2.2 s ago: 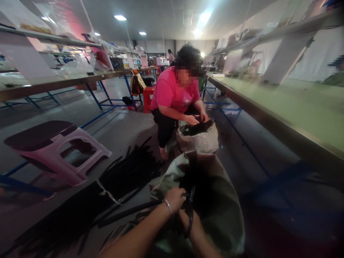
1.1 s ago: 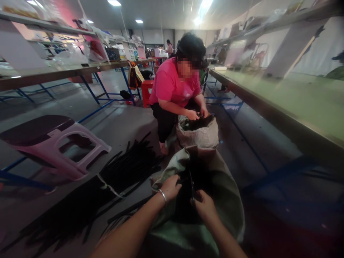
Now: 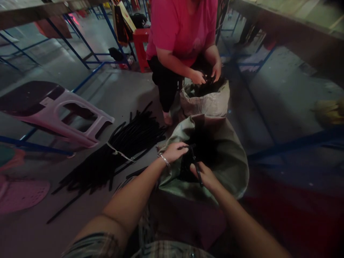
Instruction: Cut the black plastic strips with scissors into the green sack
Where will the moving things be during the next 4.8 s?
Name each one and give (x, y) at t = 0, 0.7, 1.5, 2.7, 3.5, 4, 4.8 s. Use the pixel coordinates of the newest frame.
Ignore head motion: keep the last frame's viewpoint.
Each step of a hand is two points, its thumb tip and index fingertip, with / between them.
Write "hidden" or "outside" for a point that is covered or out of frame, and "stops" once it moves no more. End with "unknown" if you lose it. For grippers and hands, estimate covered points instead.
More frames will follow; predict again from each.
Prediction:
black-handled scissors: (196, 165) (196, 167) (192, 170) stops
left hand: (188, 150)/(189, 148) (189, 155)/(190, 155) (186, 159)/(188, 158) (187, 156)/(187, 155) (188, 159)/(187, 160) (187, 159)/(187, 160) (186, 158)/(188, 155)
right hand: (192, 166)/(192, 167) (191, 170)/(193, 174) (189, 175)/(189, 179) (189, 176)/(189, 176) (189, 177)/(190, 180) (189, 177)/(190, 181) (189, 175)/(190, 178)

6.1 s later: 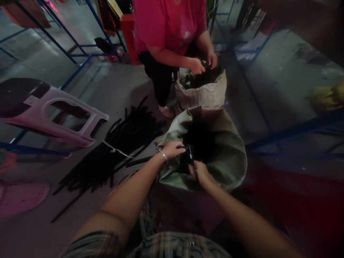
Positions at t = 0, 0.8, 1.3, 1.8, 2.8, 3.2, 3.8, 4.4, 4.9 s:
long black plastic strip: (147, 159) (143, 165) (143, 166) (145, 164) (144, 167) (141, 168) (144, 164) (146, 160) (182, 147)

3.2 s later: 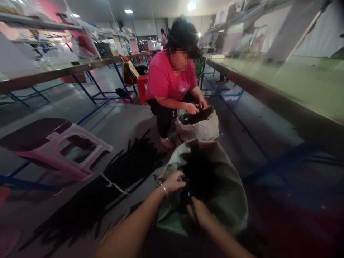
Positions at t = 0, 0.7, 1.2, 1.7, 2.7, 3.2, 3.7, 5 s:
long black plastic strip: (140, 205) (143, 200) (146, 195) (183, 179) (183, 183) (183, 181) (183, 178) (184, 182)

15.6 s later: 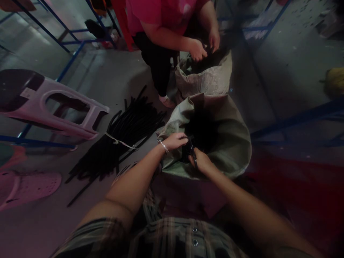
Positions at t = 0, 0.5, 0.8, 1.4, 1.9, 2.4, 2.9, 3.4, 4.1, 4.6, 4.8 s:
black-handled scissors: (192, 151) (193, 151) (194, 151) (192, 152) (192, 152) (193, 151) (194, 150) (192, 151) (192, 151) (197, 146) (200, 144)
left hand: (188, 140)/(188, 142) (189, 140)/(186, 144) (187, 138)/(184, 143) (189, 142)/(186, 144) (188, 141)/(188, 142) (189, 140)/(187, 143) (187, 139)/(185, 142) (191, 140)/(188, 139) (190, 139)/(186, 140) (188, 137)/(187, 137) (188, 135)/(187, 134)
right hand: (190, 156)/(192, 155) (192, 156)/(193, 157) (192, 155)/(193, 159) (190, 157)/(192, 156) (190, 157)/(192, 155) (191, 156)/(193, 158) (192, 155)/(193, 159) (190, 156)/(190, 154) (190, 157)/(192, 160) (193, 151)/(194, 156) (196, 148)/(195, 153)

